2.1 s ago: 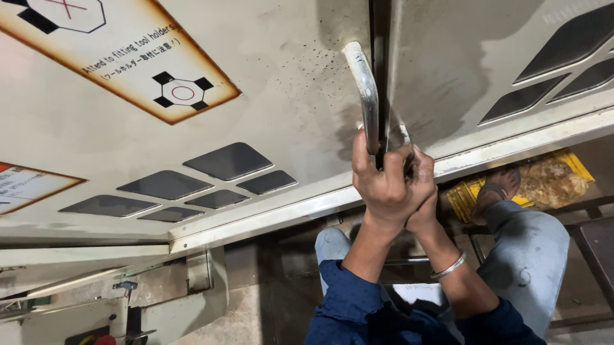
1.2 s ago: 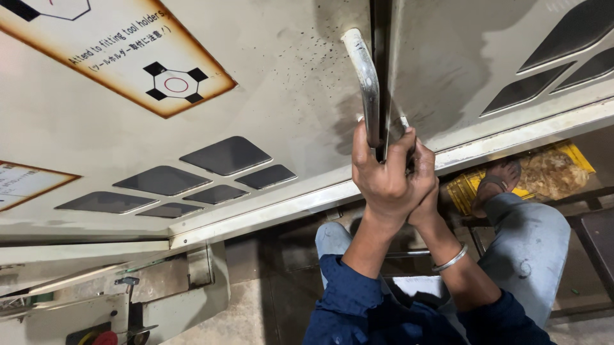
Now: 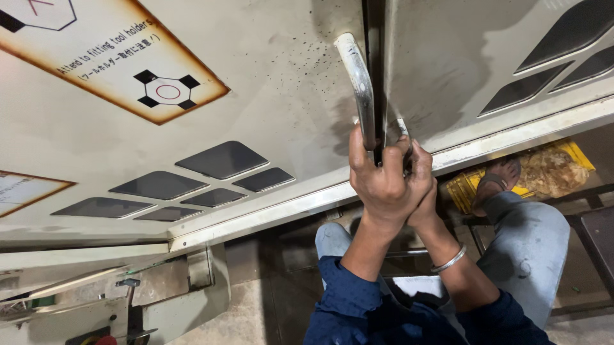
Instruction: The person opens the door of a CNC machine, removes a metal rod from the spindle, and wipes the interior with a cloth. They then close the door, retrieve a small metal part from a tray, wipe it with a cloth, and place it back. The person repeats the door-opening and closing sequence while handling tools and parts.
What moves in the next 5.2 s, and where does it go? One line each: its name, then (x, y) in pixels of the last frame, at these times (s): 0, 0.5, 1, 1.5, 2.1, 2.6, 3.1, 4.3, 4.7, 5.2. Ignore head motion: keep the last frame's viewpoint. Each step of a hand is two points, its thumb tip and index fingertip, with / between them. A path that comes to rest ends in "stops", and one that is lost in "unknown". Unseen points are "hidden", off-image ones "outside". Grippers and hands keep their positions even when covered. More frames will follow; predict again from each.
left hand: (416, 147)/(402, 142) (399, 208)/(372, 198) (353, 249)/(341, 228) (331, 261)/(325, 254) (345, 264)/(334, 247) (353, 275)/(345, 269) (374, 264)/(363, 259) (373, 204)/(367, 195) (383, 209)/(372, 193) (377, 212)/(366, 195)
right hand: (380, 180)/(402, 141) (390, 192)/(383, 164) (359, 214)/(367, 187) (344, 229)/(351, 199) (364, 238)/(371, 207) (374, 242)/(379, 214) (373, 239)/(378, 208) (376, 226)/(378, 223) (385, 225)/(384, 219) (380, 223)/(378, 215)

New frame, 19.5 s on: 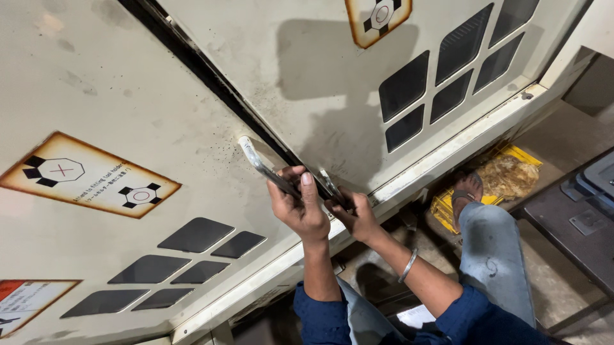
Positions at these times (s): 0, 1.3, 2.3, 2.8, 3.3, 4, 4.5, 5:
left hand: (304, 175)/(300, 170) (304, 177)/(300, 172) (302, 178)/(297, 174) (297, 173)/(291, 168) (299, 176)/(291, 171) (359, 241)/(315, 245) outside outside
right hand: (331, 206)/(328, 203) (331, 207)/(330, 203) (329, 208)/(329, 205) (323, 203)/(325, 199) (324, 204)/(328, 204) (448, 245)/(439, 237) outside outside

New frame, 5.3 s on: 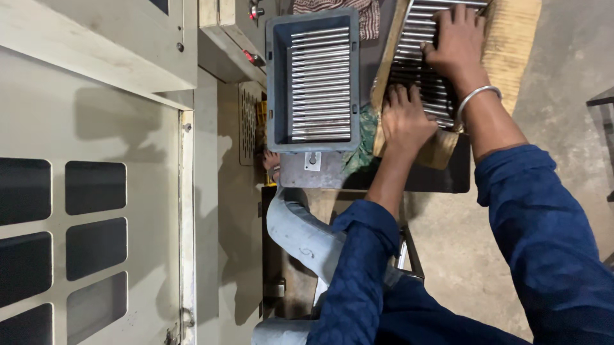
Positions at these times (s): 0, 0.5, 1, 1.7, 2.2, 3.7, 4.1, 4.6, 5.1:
steel rod: hidden hidden hidden (431, 72) (437, 70) outside outside outside hidden
steel rod: hidden hidden hidden (441, 67) (446, 72) outside outside outside outside
steel rod: hidden hidden hidden (418, 71) (399, 65) hidden hidden hidden hidden
left hand: (428, 115)/(410, 82) (423, 117)/(397, 73) (425, 135)/(392, 82) (422, 128)/(388, 74) (426, 119)/(387, 77) outside outside outside outside
right hand: (416, 41)/(432, 7) (397, 84)/(408, 62) (392, 104)/(404, 94) (415, 67)/(428, 57) (420, 70)/(431, 59) outside outside outside outside

